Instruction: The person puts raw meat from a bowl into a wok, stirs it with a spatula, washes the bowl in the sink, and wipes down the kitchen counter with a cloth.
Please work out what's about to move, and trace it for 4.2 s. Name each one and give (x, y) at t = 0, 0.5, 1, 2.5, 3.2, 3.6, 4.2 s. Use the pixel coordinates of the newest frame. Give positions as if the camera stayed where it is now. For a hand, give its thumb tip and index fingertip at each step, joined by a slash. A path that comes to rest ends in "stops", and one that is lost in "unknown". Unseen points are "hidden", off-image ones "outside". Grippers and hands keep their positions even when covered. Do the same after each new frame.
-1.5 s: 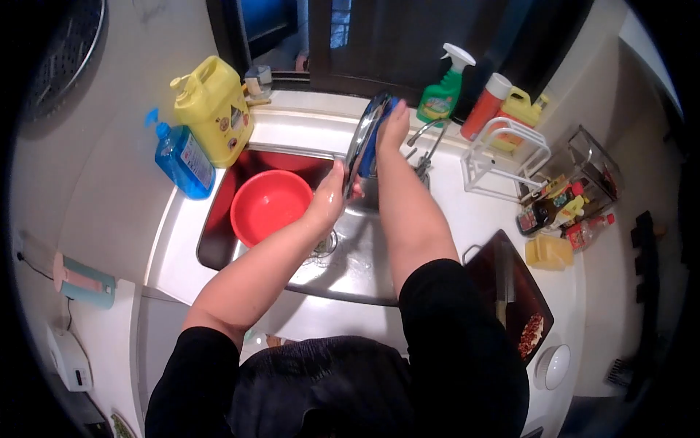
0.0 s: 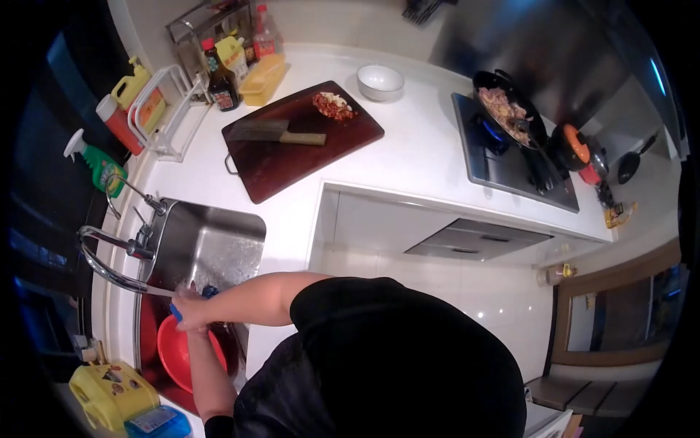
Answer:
blue cloth: (190, 304) (209, 307) (195, 305) (197, 314) (182, 301) (167, 278) (195, 272)
left hand: (174, 299)/(184, 282) (189, 299)/(202, 296) (186, 306)/(187, 292) (187, 300)/(200, 291) (162, 301)/(171, 288) (180, 282)/(183, 291) (200, 278)/(208, 283)
right hand: (181, 329)/(178, 315) (187, 302)/(186, 291) (180, 293)/(186, 286) (186, 311)/(183, 307) (165, 281)/(169, 292) (151, 276)/(155, 281) (177, 262)/(185, 266)

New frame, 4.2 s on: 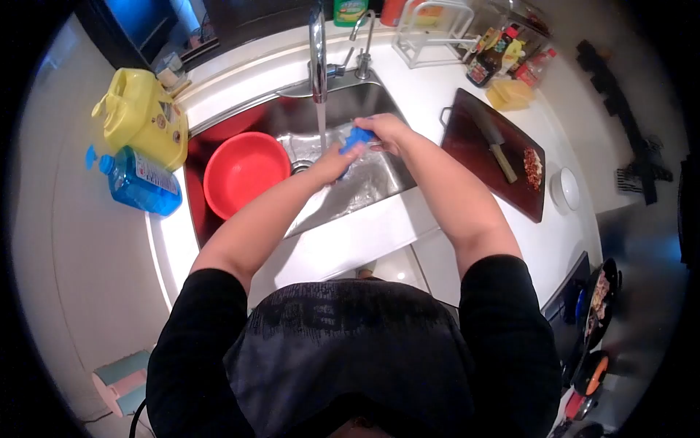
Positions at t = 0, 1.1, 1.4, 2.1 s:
blue cloth: (355, 140) (415, 122) (393, 79) (432, 179)
left hand: (357, 149)/(348, 157) (439, 128)/(425, 117) (407, 73)/(395, 61) (427, 200)/(438, 187)
right hand: (355, 118)/(353, 127) (467, 121)/(471, 108) (476, 136)/(478, 122) (387, 110)/(377, 103)

